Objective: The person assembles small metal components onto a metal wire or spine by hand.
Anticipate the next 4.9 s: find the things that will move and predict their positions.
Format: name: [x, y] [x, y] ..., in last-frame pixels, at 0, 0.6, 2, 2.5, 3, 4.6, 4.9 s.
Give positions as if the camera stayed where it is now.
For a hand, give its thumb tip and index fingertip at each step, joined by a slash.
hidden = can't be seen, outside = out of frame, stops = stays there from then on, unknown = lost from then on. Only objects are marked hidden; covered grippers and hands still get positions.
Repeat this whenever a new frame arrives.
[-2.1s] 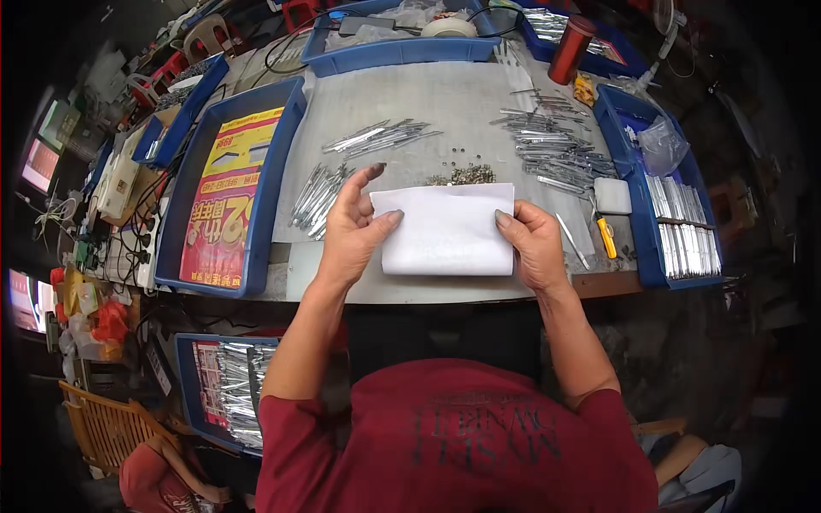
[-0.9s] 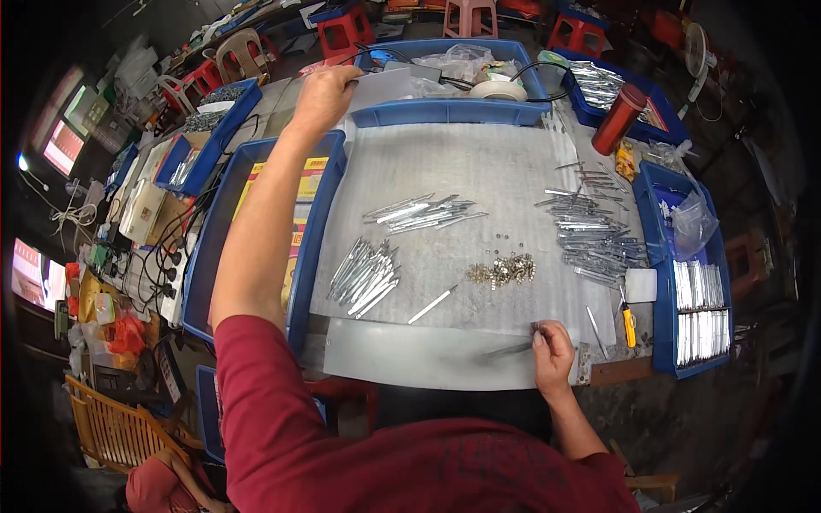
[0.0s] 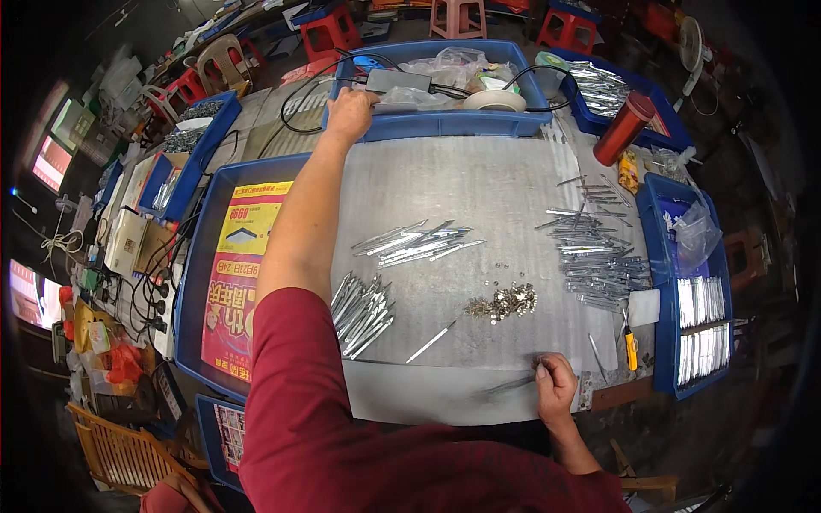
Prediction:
thin silver metal strip: [431, 342] [431, 342] [449, 330] [462, 343] [465, 340] [469, 334] [469, 333]
left hand: [371, 107]/[378, 101] [413, 186]/[417, 169] [443, 334]/[442, 328] [456, 345]/[457, 338] [458, 346]/[465, 336] stops
right hand: [541, 366]/[541, 360] [542, 360]/[539, 355] [534, 348]/[530, 342] [535, 349]/[531, 343] [535, 349]/[531, 343] [524, 299]/[526, 298] [525, 298]/[528, 296]

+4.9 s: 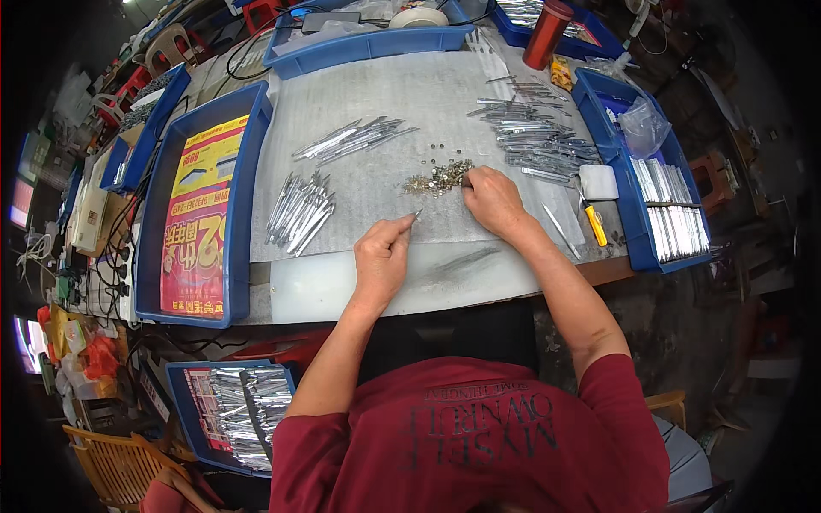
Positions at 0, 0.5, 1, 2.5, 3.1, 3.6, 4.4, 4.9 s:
thin silver metal strip: [414, 217] [413, 215] [414, 215] [414, 213] [454, 217] [453, 216] [455, 212] [458, 210]
left hand: [406, 229]/[411, 218] [406, 228]/[411, 217] [405, 228]/[411, 217] [405, 228]/[412, 215] [448, 227]/[451, 212] [444, 226]/[450, 214] [448, 223]/[452, 209] [451, 225]/[456, 211]
right hand: [471, 187]/[474, 186] [475, 195]/[477, 191] [471, 195]/[473, 194] [472, 189]/[473, 189] [462, 213]/[460, 215] [462, 213]/[458, 216] [462, 205]/[451, 220] [475, 193]/[461, 210]

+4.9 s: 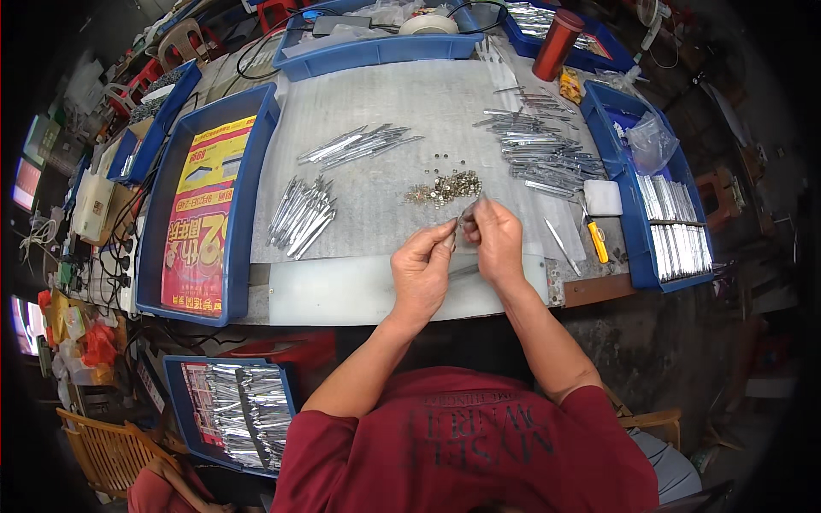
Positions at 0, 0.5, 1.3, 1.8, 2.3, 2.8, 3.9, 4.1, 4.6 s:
thin silver metal strip: [458, 222] [458, 222] [454, 222] [462, 228] [460, 232] [436, 263] [443, 281] [487, 264] [327, 214]
left hand: [451, 237]/[456, 223] [452, 236]/[456, 221] [449, 237]/[453, 223] [456, 243]/[459, 228] [458, 246]/[460, 232] [417, 277]/[431, 264] [424, 304]/[439, 288] [466, 286]/[480, 270] [327, 222]/[331, 211]
right hand: [476, 206]/[461, 222] [469, 209]/[461, 215] [458, 221]/[460, 223] [467, 224]/[468, 227] [467, 227]/[469, 232] [505, 237]/[501, 234] [514, 242]/[507, 239] [516, 241]/[509, 239] [519, 238]/[512, 235]

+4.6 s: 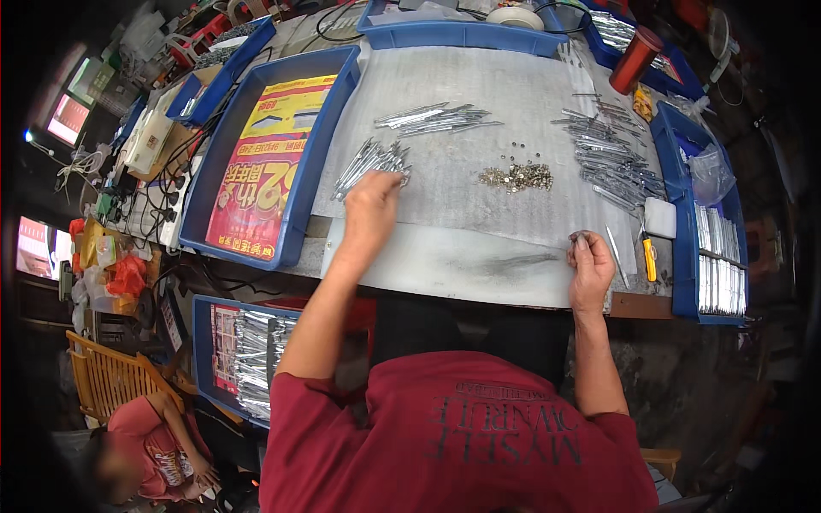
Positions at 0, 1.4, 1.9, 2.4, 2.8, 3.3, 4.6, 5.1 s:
thin silver metal strip: hidden [501, 187] [522, 257] [524, 264] [511, 256] [485, 230] [499, 218] [502, 223]
left hand: [398, 186]/[404, 176] [465, 198]/[468, 193] [507, 266]/[509, 254] [509, 272]/[511, 267] [503, 262]/[504, 259] [479, 237]/[474, 232] [497, 228]/[495, 213] [498, 230]/[499, 216]
right hand: [580, 238]/[573, 234] [563, 238]/[560, 228] [541, 246]/[538, 241] [541, 250]/[535, 248] [525, 243]/[518, 242] [509, 197]/[510, 190] [508, 218]/[507, 227] [510, 227]/[505, 229]

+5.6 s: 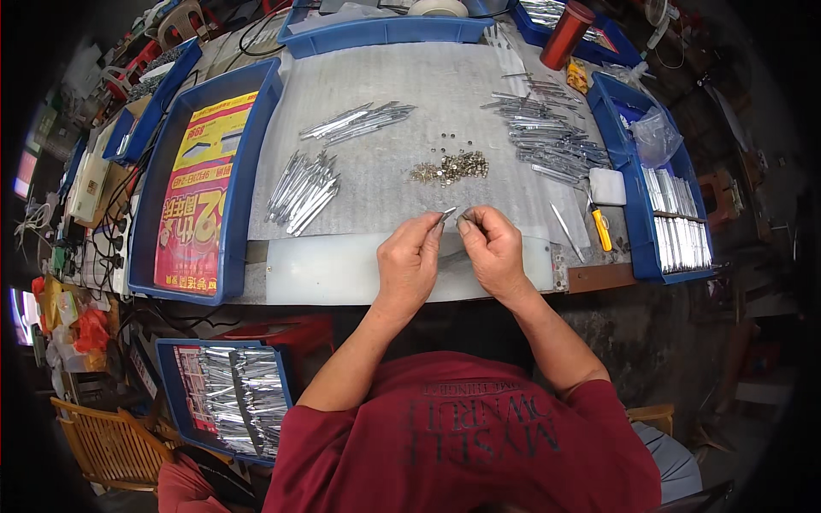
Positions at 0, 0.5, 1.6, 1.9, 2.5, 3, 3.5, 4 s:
right hand: [463, 225]/[464, 222] [465, 223]/[467, 220] [466, 213]/[459, 216] [473, 206]/[469, 204] [458, 183]/[458, 181] [470, 193]/[473, 192] stops

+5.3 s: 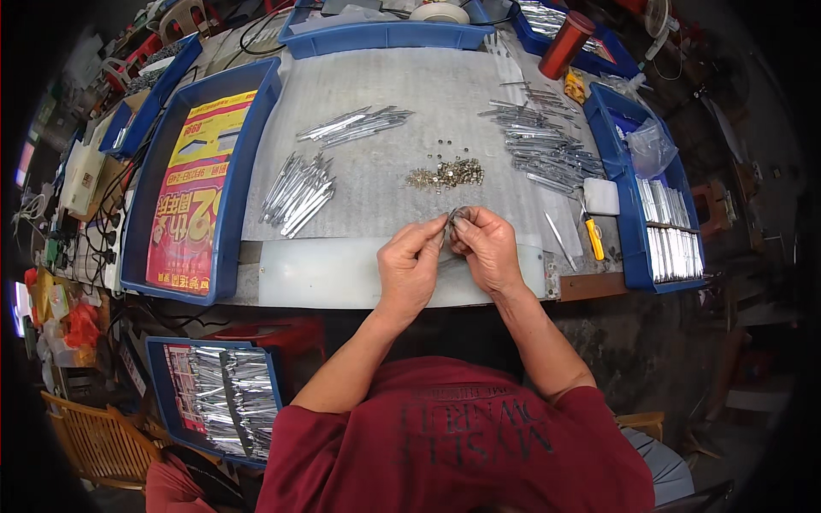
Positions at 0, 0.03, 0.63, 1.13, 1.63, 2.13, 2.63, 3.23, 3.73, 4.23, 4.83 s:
right hand: [459, 219]/[451, 219] [459, 219]/[452, 219] [460, 212]/[450, 228] [460, 212]/[449, 224] [459, 219]/[445, 220] [456, 214]/[447, 227] [463, 209]/[451, 221] [471, 202]/[460, 211] [469, 200]/[466, 199] [459, 219]/[460, 220] [463, 220]/[465, 224]

